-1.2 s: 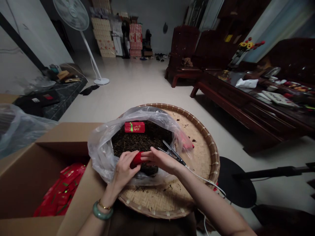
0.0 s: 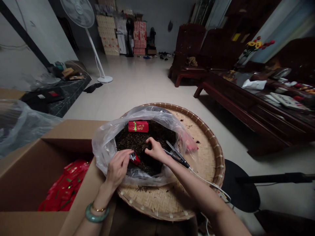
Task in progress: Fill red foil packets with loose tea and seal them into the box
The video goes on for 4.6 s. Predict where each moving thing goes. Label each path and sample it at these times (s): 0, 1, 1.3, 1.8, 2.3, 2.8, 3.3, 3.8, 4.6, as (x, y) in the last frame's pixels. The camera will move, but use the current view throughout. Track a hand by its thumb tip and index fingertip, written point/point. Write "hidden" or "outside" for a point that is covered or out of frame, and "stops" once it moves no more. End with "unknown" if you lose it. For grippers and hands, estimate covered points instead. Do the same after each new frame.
red foil tea packet: (135, 159) (144, 157) (145, 159) (144, 154) stops
left hand: (129, 156)/(133, 152) (142, 155)/(146, 146) (141, 154)/(142, 142) (142, 155)/(144, 144) (142, 154)/(146, 145) (143, 154)/(143, 142) (144, 153)/(141, 142) (139, 151)/(134, 142) (144, 153)/(135, 140)
right hand: (146, 150)/(145, 143) (151, 158)/(143, 150) (153, 160)/(145, 155) (152, 159)/(144, 154) (152, 156)/(148, 155) (149, 154)/(145, 152) (150, 152)/(143, 151) (147, 157)/(144, 149) (149, 154)/(148, 156)

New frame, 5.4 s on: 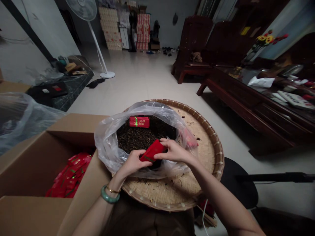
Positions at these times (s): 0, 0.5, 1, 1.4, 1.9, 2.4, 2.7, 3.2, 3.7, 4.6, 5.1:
red foil tea packet: (153, 151) (153, 152) (153, 156) (154, 156) (153, 157) (152, 160) (152, 163) (151, 158) (152, 164) (147, 161) (146, 161)
left hand: (151, 164)/(151, 158) (152, 163)/(153, 158) (158, 162)/(157, 158) (157, 169)/(156, 164) (157, 161)/(157, 156) (152, 151)/(153, 153) (159, 160)/(156, 155) (159, 165)/(156, 157) (152, 164)/(157, 156) (153, 164)/(154, 152) (153, 163)/(153, 152)
right hand: (154, 156)/(157, 155) (154, 156)/(156, 152) (156, 152)/(160, 155) (157, 151)/(167, 153) (153, 155)/(154, 144) (154, 150)/(155, 150) (153, 151)/(154, 152) (155, 154)/(154, 151) (158, 165)/(157, 164) (155, 159)/(154, 161) (160, 143)/(157, 137)

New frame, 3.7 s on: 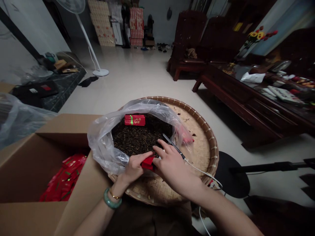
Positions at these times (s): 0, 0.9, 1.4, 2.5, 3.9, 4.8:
black handheld heat sealer: (175, 147) (175, 147) (175, 147) (175, 147) (159, 153) (159, 150)
left hand: (148, 162)/(153, 153) (150, 162)/(150, 150) (150, 161)/(149, 150) (153, 158)/(153, 157) (159, 163)/(158, 159) (158, 163)/(156, 159)
right hand: (154, 163)/(153, 162) (151, 157)/(149, 160) (155, 141)/(153, 135) (153, 156)/(155, 158) (162, 160)/(157, 152) (161, 158)/(158, 150)

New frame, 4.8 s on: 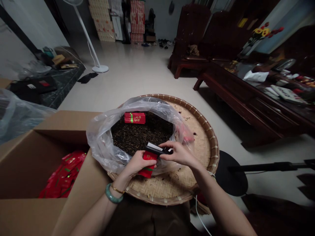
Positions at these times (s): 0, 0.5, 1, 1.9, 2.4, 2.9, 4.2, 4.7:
red foil tea packet: (148, 165) (148, 165) (148, 162) (150, 167) (78, 156) hidden hidden hidden
black handheld heat sealer: (159, 149) (158, 151) (166, 146) (178, 153) (178, 153) (176, 153) (168, 149) (168, 149)
left hand: (158, 162)/(155, 158) (158, 162)/(155, 158) (159, 161)/(155, 159) (160, 166)/(157, 162) (67, 160)/(87, 138) (157, 159)/(157, 153) unknown
right hand: (160, 157)/(157, 148) (160, 157)/(157, 151) (167, 149)/(167, 142) (148, 149)/(153, 153) (198, 131)/(188, 134) (184, 148)/(182, 148) outside unknown

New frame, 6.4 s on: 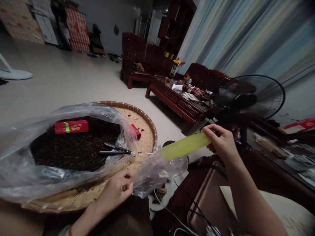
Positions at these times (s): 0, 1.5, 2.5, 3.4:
bottle of yellow-green drink: (186, 146) (134, 163) (161, 181) (162, 180)
black bottle cap: (213, 132) (140, 139) (179, 165) (199, 166)
small clear plastic bag: (157, 172) hidden (219, 164) hidden
left hand: (131, 182)/(129, 192) (136, 174)/(135, 165) (154, 203)/(157, 192) (157, 203)/(160, 189)

